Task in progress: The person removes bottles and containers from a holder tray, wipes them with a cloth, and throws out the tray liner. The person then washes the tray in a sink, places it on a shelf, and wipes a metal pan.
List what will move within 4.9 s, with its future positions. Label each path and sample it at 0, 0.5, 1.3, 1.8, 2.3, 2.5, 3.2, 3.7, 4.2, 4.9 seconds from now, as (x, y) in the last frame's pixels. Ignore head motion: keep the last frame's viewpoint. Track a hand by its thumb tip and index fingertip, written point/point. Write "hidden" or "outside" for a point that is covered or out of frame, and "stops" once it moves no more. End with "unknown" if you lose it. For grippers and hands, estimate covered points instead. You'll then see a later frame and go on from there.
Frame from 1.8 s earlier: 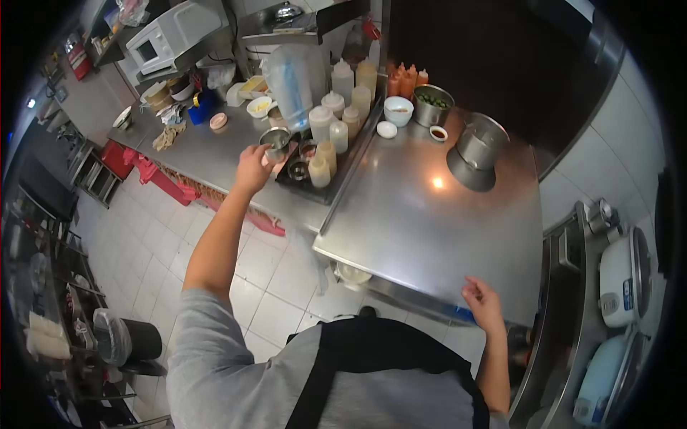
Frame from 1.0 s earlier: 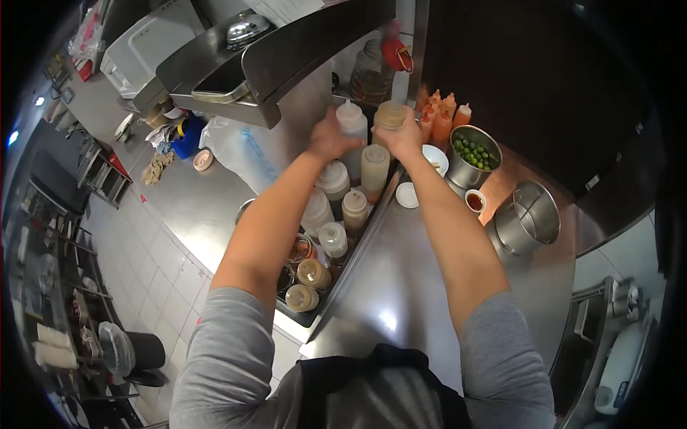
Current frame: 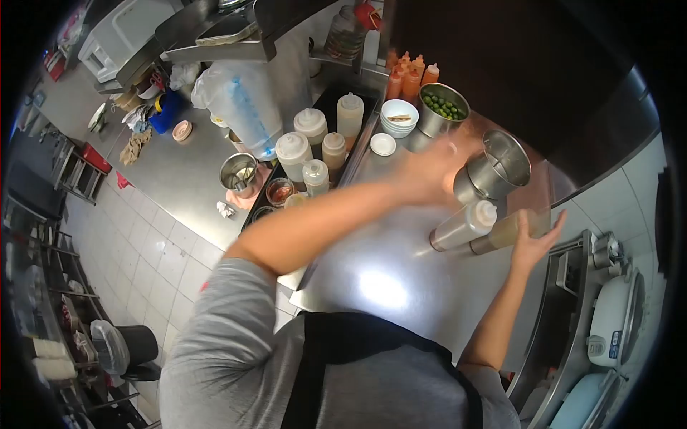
wide squeeze bottle with cream cap: (310, 128) (315, 123) (455, 288) (450, 278) stops
slim pale squeeze bottle with orange sauce: (350, 118) (347, 112) (503, 283) (501, 280) stops
wide squeeze bottle with white cap: (294, 156) (294, 156) (294, 156) (298, 144) (302, 132) (316, 107) (435, 263) (423, 260) stops
slim squeeze bottle with brown sauce: (334, 152) (334, 152) (334, 152) (333, 144) (332, 135) (403, 100) (514, 318) (476, 305) (413, 285) (406, 302)
left hand: (459, 200)/(473, 147) (314, 137)/(315, 109) (456, 291)/(476, 273) (353, 162)/(385, 116) (292, 146)/(298, 109) (301, 120)/(303, 66) (417, 278)/(439, 251) (225, 214)/(222, 198) (214, 200)/(208, 183) (135, 185)/(113, 195)
right hand: (525, 212)/(563, 212) (334, 118)/(354, 88) (499, 288)/(524, 260) (486, 249)/(526, 225) (322, 139)/(330, 109) (403, 85)/(435, 58) (527, 315)/(556, 292) (476, 309)/(518, 268) (394, 294)/(439, 248) (383, 308)/(438, 245)

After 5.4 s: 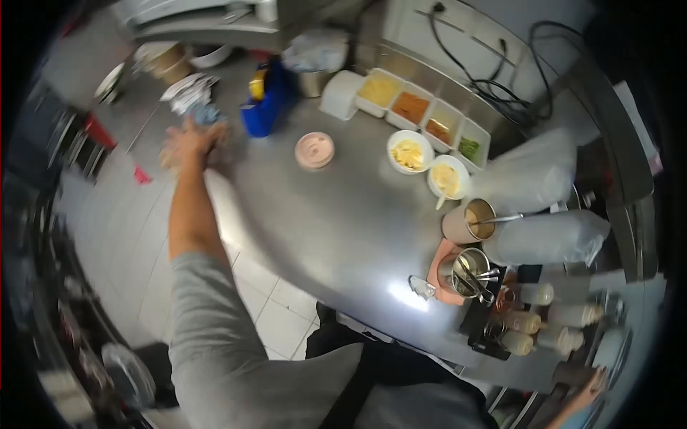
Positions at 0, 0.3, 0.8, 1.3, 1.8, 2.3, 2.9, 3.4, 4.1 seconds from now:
slim squeeze bottle with brown sauce: (577, 375) (571, 397) (548, 415) outside (560, 419) (579, 405) (584, 391) (576, 391) (570, 408)
beige cloth: (191, 150) (192, 146) (344, 263) (422, 326) (544, 403) (540, 385) (537, 371) (546, 367) hidden
light blue cloth: (202, 113) (210, 116) (405, 234) stops
left hand: (222, 127)/(190, 113) (224, 128)/(210, 116) (385, 251)/(387, 223) (460, 338)/(456, 324) (541, 417)/(552, 407) (564, 367)/(564, 377) (559, 363)/(554, 363) (564, 372)/(564, 358) (543, 372)/(541, 372)
right hand: (602, 367)/(608, 366) (585, 389)/(591, 389) (567, 412)/(576, 408) outside/(567, 428) (573, 417)/(571, 414) (586, 403)/(594, 394) (599, 386)/(599, 373) (567, 381)/(574, 371) (550, 405)/(563, 395)

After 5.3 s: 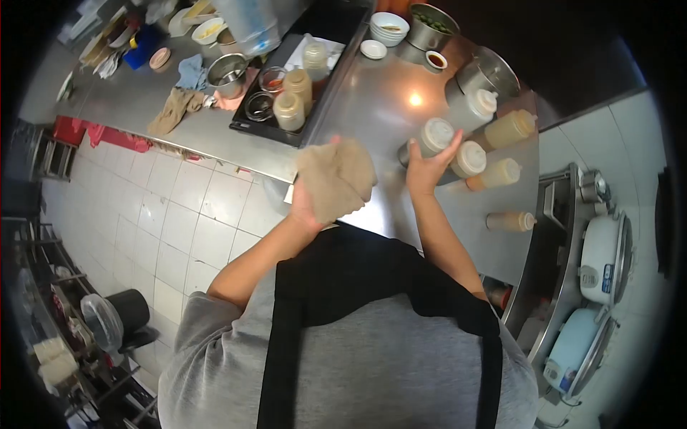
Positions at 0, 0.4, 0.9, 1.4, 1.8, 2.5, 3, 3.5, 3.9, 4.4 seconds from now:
wide squeeze bottle with white cap: (427, 142) (455, 114) (430, 86) (435, 104) (404, 106) (453, 111) (430, 117) (486, 217) (486, 201) (486, 201)
beige cloth: (335, 177) (330, 162) (378, 121) (348, 130) (339, 139) (357, 140) (376, 147) (406, 155) (379, 171) (338, 152)
left hand: (314, 153)/(341, 139) (305, 138)/(336, 124) (376, 83)/(397, 74) (402, 145)/(387, 103) (395, 141)/(373, 117) (392, 127)/(391, 111) (422, 151)/(420, 123) (422, 157)/(419, 132) (383, 184)/(402, 173) (279, 131)/(251, 101)
right hand: (414, 141)/(459, 130) (469, 102)/(511, 98) (439, 76)/(498, 65) (488, 86)/(486, 77) (407, 104)/(481, 100) (493, 100)/(512, 108) (462, 111)/(509, 112) (493, 217)/(527, 222) (491, 212)/(523, 216) (303, 66)/(310, 37)

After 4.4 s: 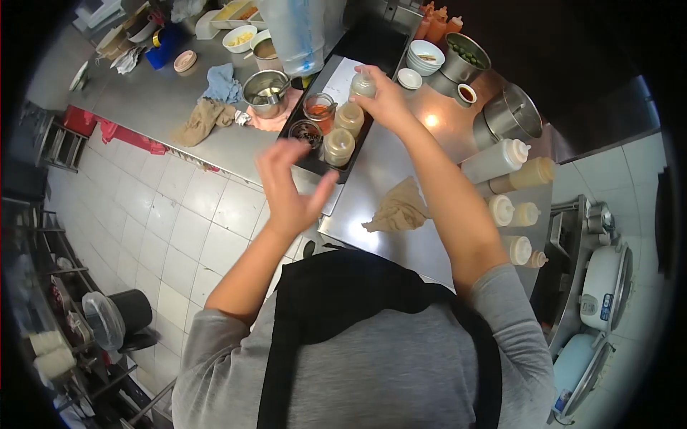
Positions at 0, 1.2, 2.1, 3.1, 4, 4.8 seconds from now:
clear squeeze bottle with red liquid: (363, 87) (495, 157) (483, 177) (467, 177) hidden hidden
yellowish squeeze bottle with dark sauce: (338, 147) (338, 147) (338, 147) (338, 147) (387, 131) (453, 189)
beige cloth: (399, 208) (452, 160) (432, 193) (392, 207) (370, 214) (418, 176)
left hand: (339, 176)/(315, 143) (433, 119)/(454, 110) (432, 157)/(445, 160) (385, 179)/(397, 182) (361, 195)/(376, 193) (396, 153)/(420, 160)
right hand: (353, 99)/(362, 68) (532, 157)/(539, 149) (498, 185)/(529, 177) (473, 170)/(493, 158) (391, 124)/(406, 113) (471, 181)/(484, 161)

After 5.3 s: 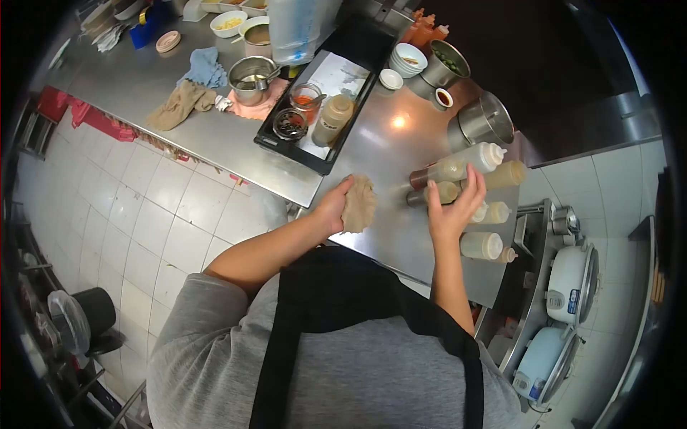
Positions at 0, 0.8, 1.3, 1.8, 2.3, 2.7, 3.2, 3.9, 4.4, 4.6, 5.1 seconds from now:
amber squeeze bottle with label: (333, 119) (436, 120) (446, 170) (453, 221) (439, 229) (444, 232) stops
glass jar of dark condiment: (290, 124) (290, 124) (290, 124) (290, 124) (293, 126) (300, 123) (417, 153) (409, 167) stops
glass jar of red chili sauce: (305, 100) (305, 100) (305, 100) (305, 100) (305, 100) (305, 100) (305, 100) (307, 102) (361, 114) (385, 200) (383, 203)
beige cloth: (359, 204) (379, 134) (413, 156) (400, 211) stops
left hand: (350, 176)/(370, 183) (348, 125)/(366, 104) (399, 119)/(418, 129) (422, 200)/(420, 182) (293, 143)/(291, 104) (301, 136)/(301, 101) (414, 163)/(426, 134) (299, 105)/(327, 89) (358, 122)/(391, 103) (384, 216)/(408, 199) (292, 158)/(283, 159)
right hand: (441, 183)/(475, 166) (477, 110)/(469, 110) (482, 161)/(480, 155) (473, 219)/(486, 208) (444, 226)/(462, 214) (448, 233)/(462, 220) (470, 236)/(492, 229) (420, 237)/(433, 226) (390, 250)/(401, 236) (393, 241)/(414, 223) (405, 253)/(414, 236)

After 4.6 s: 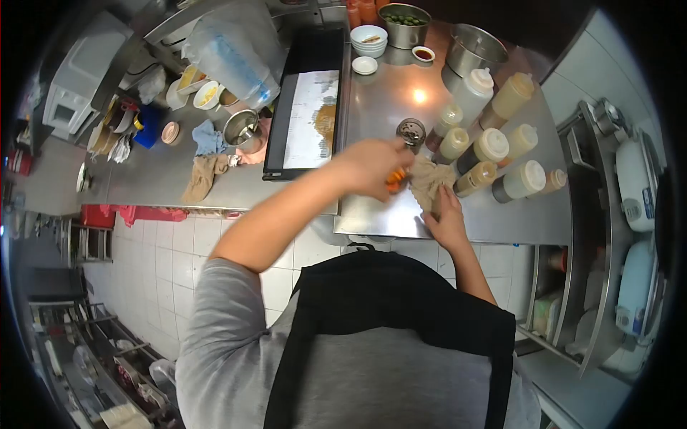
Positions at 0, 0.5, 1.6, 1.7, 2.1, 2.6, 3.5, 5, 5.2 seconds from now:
long black tray: (309, 107) (309, 107) (200, 413) (195, 419) (162, 412) (156, 425) outside outside outside
stained white paper liner: (312, 119) (312, 119) (212, 356) (207, 369) (178, 405) (168, 425) (167, 412) hidden hidden
left hand: (386, 193)/(402, 167) (294, 179)/(293, 183) outside outside outside outside outside outside unknown
right hand: (427, 213)/(441, 186) (433, 220)/(434, 200) (183, 338)/(185, 325) (181, 351)/(181, 346) (173, 402)/(164, 397) (168, 425)/(166, 425) (160, 407)/(159, 411) outside outside

